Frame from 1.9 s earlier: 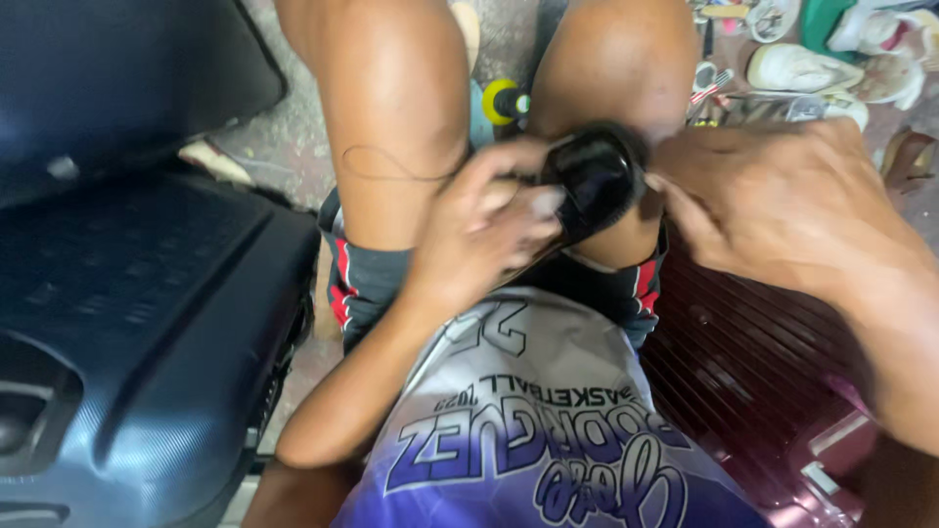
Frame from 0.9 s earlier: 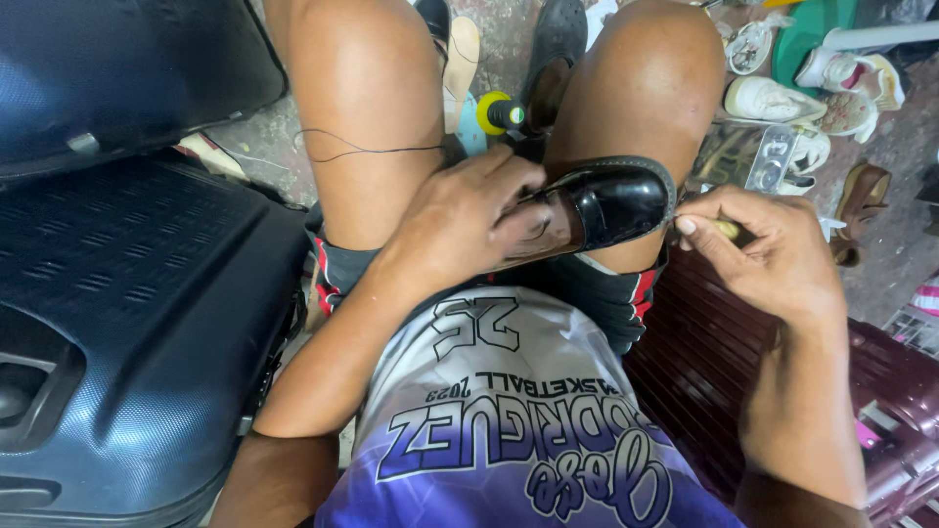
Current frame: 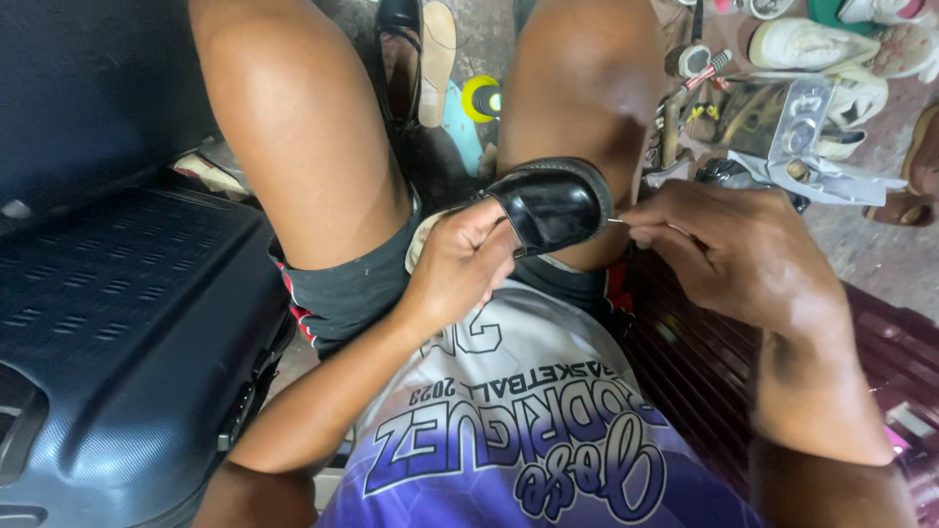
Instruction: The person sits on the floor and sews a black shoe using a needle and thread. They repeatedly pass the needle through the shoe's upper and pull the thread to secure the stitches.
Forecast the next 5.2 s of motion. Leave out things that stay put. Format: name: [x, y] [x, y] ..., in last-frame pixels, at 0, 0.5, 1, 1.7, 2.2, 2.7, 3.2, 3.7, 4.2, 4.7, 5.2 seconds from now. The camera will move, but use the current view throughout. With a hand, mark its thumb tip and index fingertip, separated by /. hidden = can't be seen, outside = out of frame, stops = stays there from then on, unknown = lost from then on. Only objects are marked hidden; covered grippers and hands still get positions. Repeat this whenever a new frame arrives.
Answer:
black patent strap shoe: [521, 213] [522, 213] [521, 202] [530, 201] [522, 205] [534, 185] [550, 176] [539, 192] [519, 190] [510, 192] [528, 217]
wooden-handled stitching awl: [646, 224] [620, 218] [608, 204] [635, 207] [704, 178] hidden hidden hidden hidden [631, 244] [643, 209]
black sewing thread: hidden hidden hidden hidden [613, 205] [618, 213] [625, 225] [631, 273] [600, 258] [623, 256] hidden
left hand: [518, 230]/[537, 222] [524, 233]/[537, 244] [529, 222]/[531, 242] [511, 227]/[528, 224] [474, 258]/[488, 235] [630, 247]/[640, 206] [606, 234]/[662, 169] [646, 276]/[712, 157] [634, 278]/[660, 136] [624, 262]/[641, 133] [485, 237]/[468, 196]
right hand: [645, 234]/[635, 213] [639, 224]/[632, 215] [630, 207]/[626, 198] [613, 218]/[687, 222] [669, 196]/[738, 204] [653, 225]/[720, 237] [748, 275]/[732, 273] [641, 227]/[642, 224] [810, 154]/[793, 152] [655, 228]/[648, 217] [572, 243]/[597, 159]

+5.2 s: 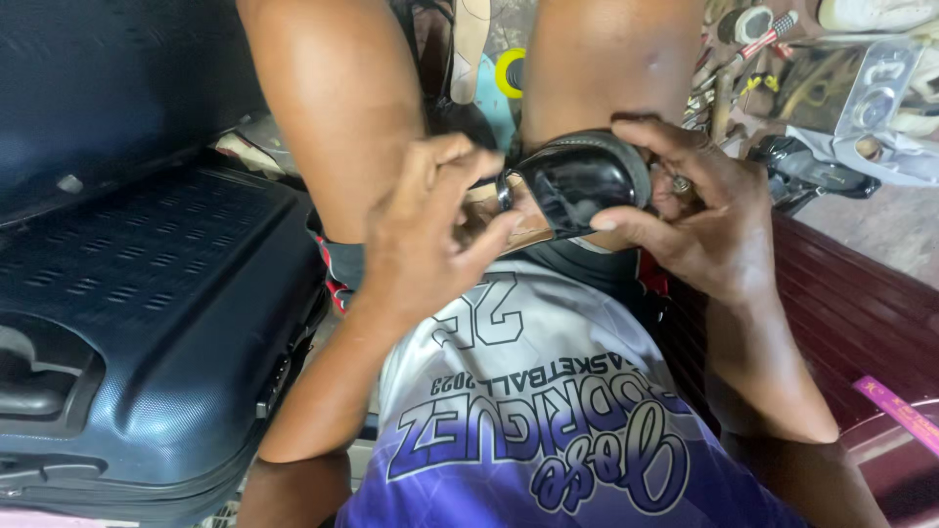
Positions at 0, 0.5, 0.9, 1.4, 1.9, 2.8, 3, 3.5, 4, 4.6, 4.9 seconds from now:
black patent strap shoe: [555, 194] [549, 193] [548, 198] [560, 197] [557, 193] [541, 195] [542, 196] [539, 198] [535, 193] [548, 193] [553, 185]
wooden-handled stitching awl: [679, 185] [678, 172] [680, 185] [682, 193] [680, 205] [626, 182] [622, 185] [627, 186] [635, 193] [633, 209] [637, 194]
black sewing thread: hidden hidden hidden [370, 157] [383, 143] [387, 150] [391, 146] [383, 151] [365, 169] stops
left hand: [508, 213]/[490, 170] [492, 195]/[486, 184] [472, 183]/[479, 168] [274, 165]/[235, 199] [512, 195]/[482, 182] [467, 194]/[459, 222] [471, 195]/[474, 205] [501, 209]/[476, 227] [544, 225]/[556, 213] [595, 232]/[589, 217] [609, 222]/[595, 220]
right hand: [601, 221]/[631, 131] [616, 209]/[635, 127] [612, 217]/[643, 136] [609, 207]/[636, 135] [614, 222]/[655, 129] [558, 214]/[583, 133] [554, 211]/[584, 135] [559, 232]/[586, 144] [671, 204]/[652, 184] [684, 225]/[650, 195] [679, 221]/[653, 193]

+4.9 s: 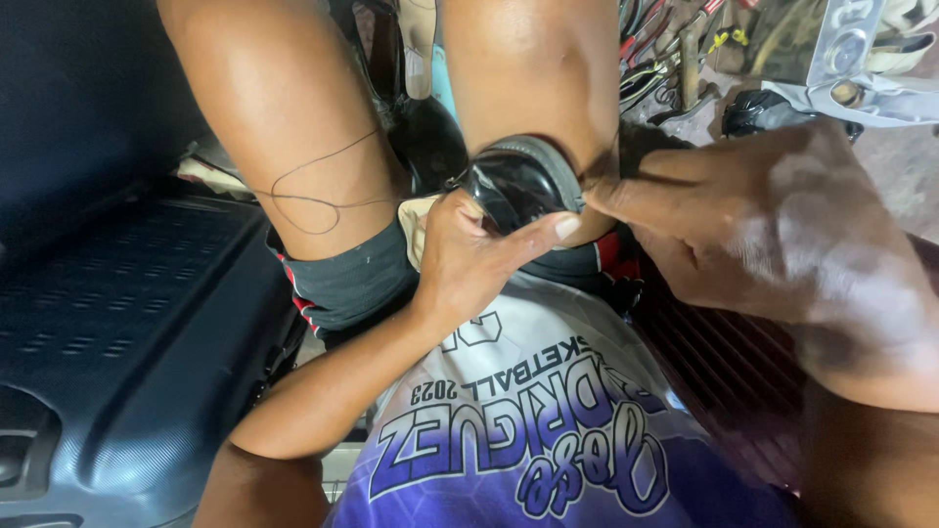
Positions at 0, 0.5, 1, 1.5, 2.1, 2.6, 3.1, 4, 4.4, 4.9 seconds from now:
black patent strap shoe: [506, 191] [492, 176] [499, 199] [507, 205] [502, 214] [504, 207] [502, 201] [498, 189] [504, 199] [497, 186]
wooden-handled stitching awl: [587, 197] [595, 193] [603, 190] [684, 194] [689, 211] [591, 211] [578, 209] [567, 198] [595, 205] [620, 179]
black sewing thread: [308, 198] [308, 198] [307, 207] [295, 186] [270, 210] [332, 176] hidden hidden hidden hidden
left hand: [569, 223]/[555, 222] [562, 202]/[554, 208] [424, 244]/[445, 238] [147, 204]/[113, 194] [392, 259]/[396, 262] [482, 220]/[505, 224] [496, 222]/[524, 216] [497, 220]/[525, 216] [496, 227]/[518, 229] [472, 209]/[492, 203]
right hand: [634, 220]/[603, 194] [603, 174]/[618, 187] [618, 200]/[625, 183] [643, 202]/[636, 183] [646, 212]/[625, 190] [618, 214]/[606, 202] [617, 209]/[612, 207] [596, 184]/[587, 199] [593, 221]/[626, 200] [595, 205]/[692, 190]

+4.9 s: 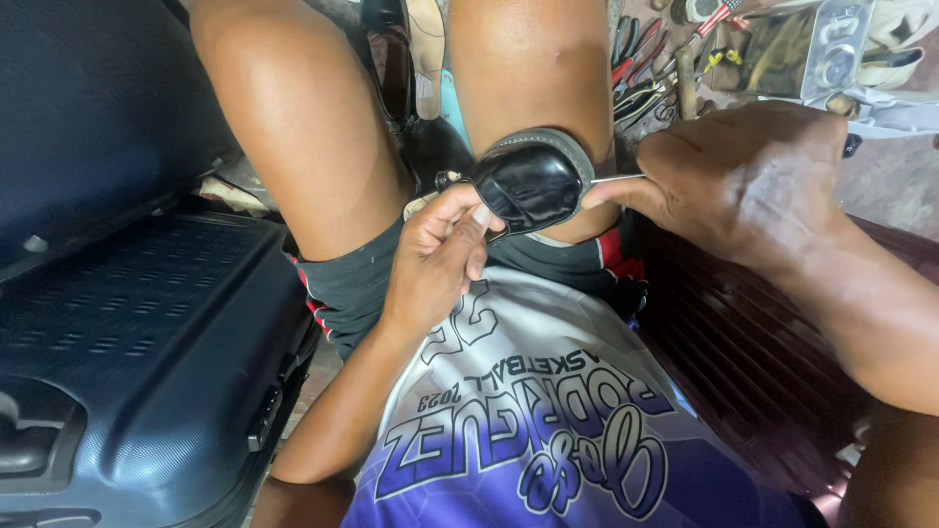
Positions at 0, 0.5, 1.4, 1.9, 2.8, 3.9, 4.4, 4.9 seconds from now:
black patent strap shoe: [506, 188] [506, 190] [496, 193] [503, 202] [545, 204] [473, 233] [501, 218] [493, 232]
wooden-handled stitching awl: [624, 177] [611, 177] hidden hidden hidden hidden [699, 205] [695, 221]
black sewing thread: hidden [608, 156] [586, 179] [589, 178] hidden hidden [592, 235] [605, 206]
left hand: [482, 209]/[501, 204] [494, 213]/[502, 208] [491, 217]/[494, 217] [472, 244]/[452, 204] [541, 180]/[545, 163] [624, 283]/[620, 145] [611, 269]/[576, 113] [435, 207]/[448, 147]
right hand: [600, 202]/[692, 187] [591, 202]/[663, 174] [613, 185]/[693, 157] [645, 184]/[687, 175] [558, 243]/[578, 213] outside [706, 190]/[699, 174] [724, 219]/[713, 155]

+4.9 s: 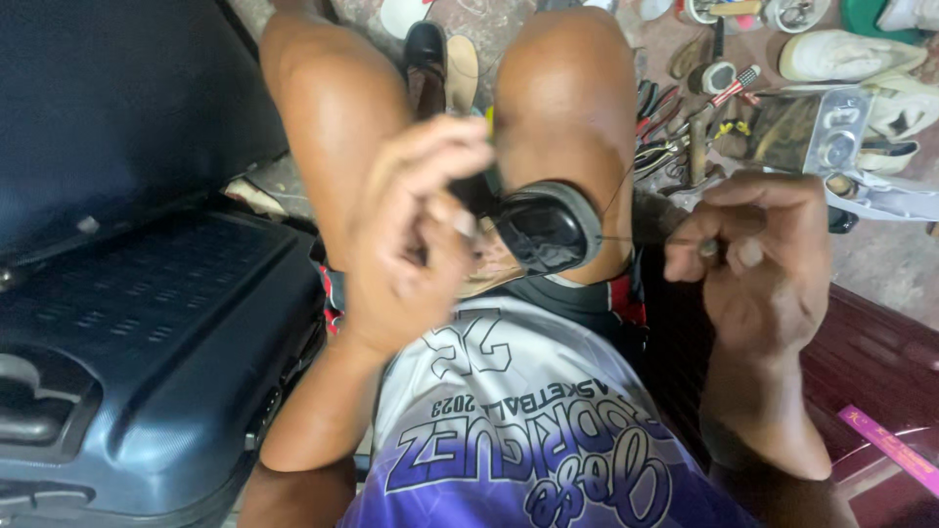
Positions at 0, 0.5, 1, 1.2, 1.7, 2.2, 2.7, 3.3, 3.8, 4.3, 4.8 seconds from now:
black patent strap shoe: [521, 238] [501, 241] [494, 234] [497, 233] [500, 231] [518, 228] [517, 229] [515, 223] [515, 237] [497, 240] [491, 248]
wooden-handled stitching awl: [707, 249] [647, 221] [636, 223] [634, 221] [632, 216] [656, 243] [585, 209] [578, 212] [592, 217] [606, 223] [621, 229]
black sewing thread: [624, 227] hidden hidden hidden [415, 211] [617, 212] hidden hidden hidden hidden hidden
left hand: [467, 209]/[490, 153] [465, 232]/[460, 220] [472, 234]/[434, 246] [439, 228]/[392, 260] [373, 218]/[368, 181] [488, 235]/[440, 252] [465, 218]/[445, 248] [487, 237]/[459, 226] [481, 245]/[450, 265] [496, 247]/[455, 274] [470, 238]/[465, 260]
right hand: [736, 249]/[728, 190] [575, 240]/[592, 182] [565, 238]/[591, 187] [565, 234]/[592, 181] [566, 232]/[585, 173] [598, 286]/[625, 174] [538, 242]/[546, 179] [531, 233]/[552, 180] [545, 234]/[562, 184] [631, 224]/[626, 235] [661, 156]/[647, 194]

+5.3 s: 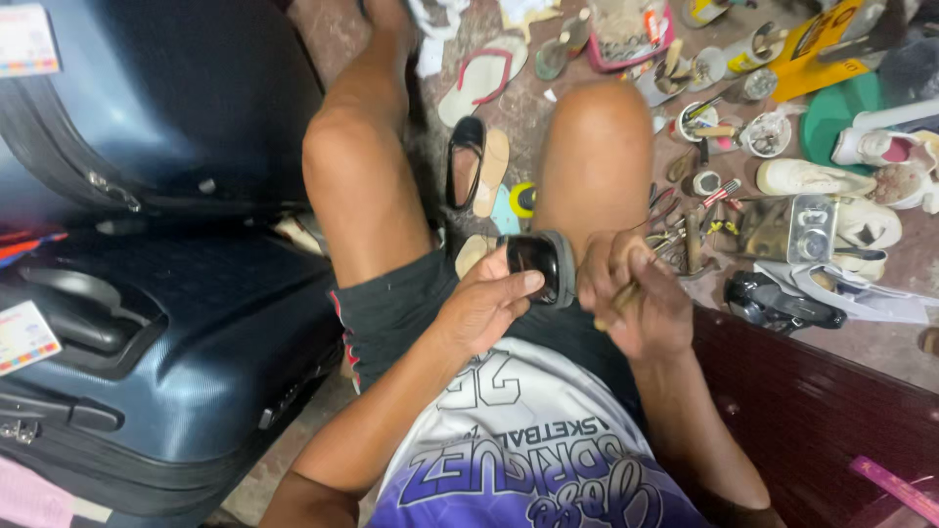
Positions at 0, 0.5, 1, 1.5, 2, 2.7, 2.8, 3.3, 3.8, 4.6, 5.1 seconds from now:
black patent strap shoe: [521, 267] [486, 252] [484, 275] [469, 285] [446, 296] [456, 272] [468, 268] [500, 239] [516, 228] [509, 222] [507, 220]
wooden-handled stitching awl: [627, 293] [593, 285] hidden hidden hidden [592, 288] [597, 297] [648, 277] [636, 254] [640, 272] [579, 252]
black sewing thread: hidden [640, 230] [640, 230] [640, 230] [640, 230] [640, 230] [640, 230] [602, 242] [584, 215] [589, 221] [592, 225]
left hand: [535, 282]/[543, 257] [495, 272]/[497, 230] [501, 307]/[516, 261] [476, 320]/[499, 269] [444, 330]/[474, 271] [475, 293]/[484, 258] [481, 285]/[487, 251] [523, 262]/[521, 244] [540, 256]/[536, 234] [539, 243]/[536, 226] [537, 245]/[533, 226]
right hand: [644, 250]/[623, 275] [557, 284]/[558, 238] [514, 333]/[518, 248] [491, 349]/[494, 263] [458, 355]/[455, 273] [616, 242]/[592, 255] [620, 246]/[591, 247] [607, 279]/[611, 287] [604, 257]/[615, 208] [672, 233]/[644, 240] [595, 263]/[582, 250]

